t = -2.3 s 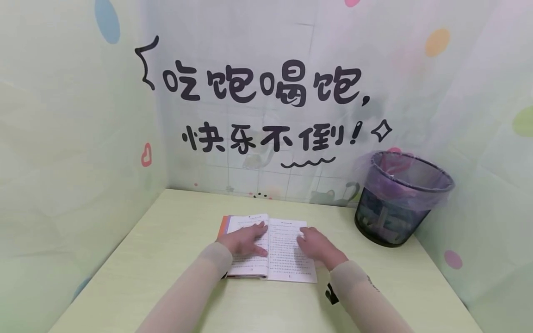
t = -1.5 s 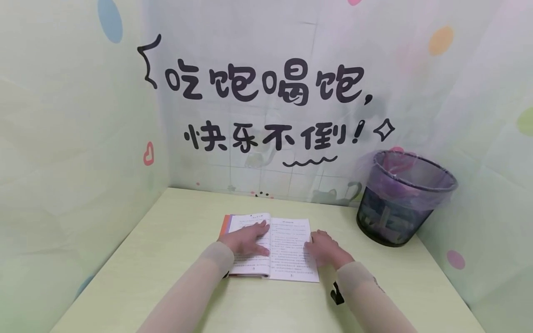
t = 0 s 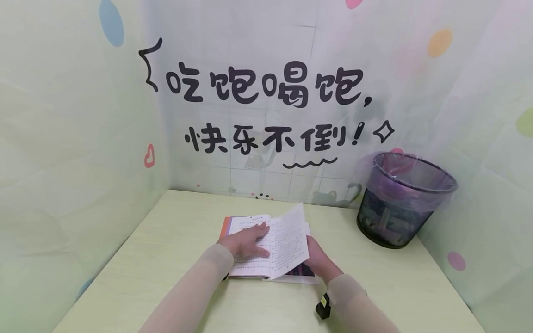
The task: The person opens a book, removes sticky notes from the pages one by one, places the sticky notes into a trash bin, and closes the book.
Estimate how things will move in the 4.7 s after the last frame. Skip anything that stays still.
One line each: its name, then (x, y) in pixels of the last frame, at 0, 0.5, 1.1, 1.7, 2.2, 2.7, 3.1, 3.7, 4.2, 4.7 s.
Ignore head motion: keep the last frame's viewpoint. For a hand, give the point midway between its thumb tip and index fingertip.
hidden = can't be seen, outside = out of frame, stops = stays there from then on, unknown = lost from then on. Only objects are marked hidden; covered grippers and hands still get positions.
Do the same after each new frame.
left hand: (263, 240) (262, 240) (260, 237) (228, 241) (242, 221) (256, 238) (258, 240) stops

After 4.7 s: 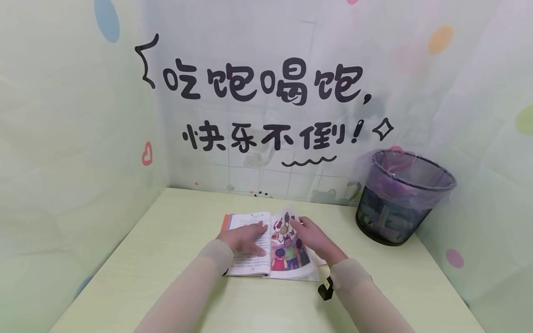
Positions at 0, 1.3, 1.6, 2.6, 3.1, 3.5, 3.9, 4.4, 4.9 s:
left hand: (260, 239) (255, 238) (235, 239) (270, 239) (273, 244) unknown
right hand: (286, 220) (270, 240) (262, 242) (258, 244) (275, 243) (308, 242) stops

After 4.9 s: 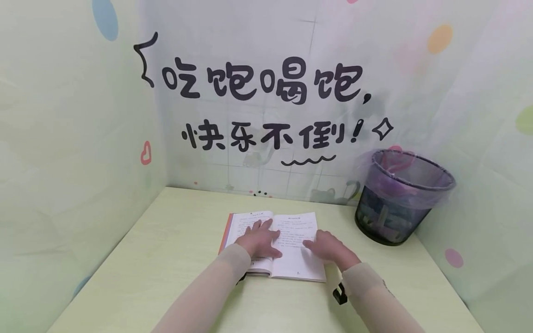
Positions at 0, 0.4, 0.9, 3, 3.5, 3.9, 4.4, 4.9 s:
left hand: (273, 243) (273, 243) (273, 242) (242, 229) (228, 231) (234, 217) (269, 239) (271, 243)

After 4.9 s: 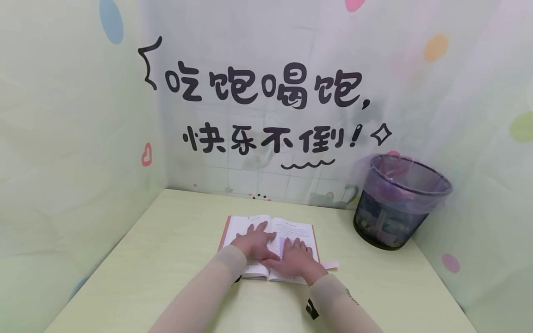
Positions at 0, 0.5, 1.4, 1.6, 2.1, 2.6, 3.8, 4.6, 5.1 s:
purple square sticky note: (284, 245) (284, 245) (289, 247) (289, 247) (290, 247) (297, 241) (394, 179) (390, 172) (393, 169)
right hand: (268, 248) (290, 241) (287, 241) (288, 243) (290, 247) (300, 241) (406, 174) (397, 168) (389, 170)

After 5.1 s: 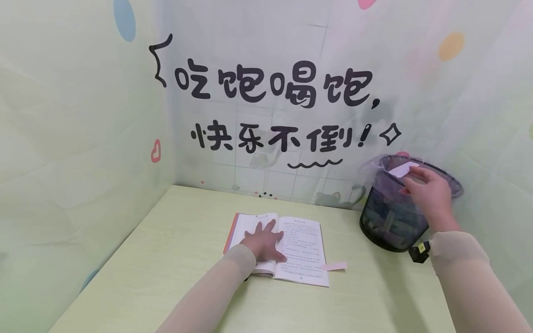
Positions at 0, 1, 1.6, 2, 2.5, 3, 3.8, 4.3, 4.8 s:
purple square sticky note: (402, 170) (401, 174) (379, 174) (372, 181) (371, 183) (412, 180) hidden hidden hidden
right hand: (398, 171) (400, 172) (376, 181) (371, 192) (374, 182) (425, 169) (361, 197) (329, 254) (334, 270)

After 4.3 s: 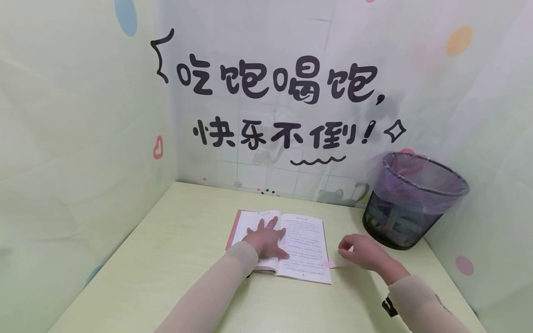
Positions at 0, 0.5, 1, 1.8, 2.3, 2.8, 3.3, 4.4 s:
orange paperback book: hidden hidden hidden (279, 246) (279, 245) (279, 244) (278, 242) (255, 238)
pink sticky note strip: (336, 264) (335, 264) (343, 255) (373, 197) (422, 167) hidden hidden hidden
right hand: (332, 252) (337, 268) (344, 259) (372, 206) (421, 176) (427, 175) (379, 209) (357, 235)

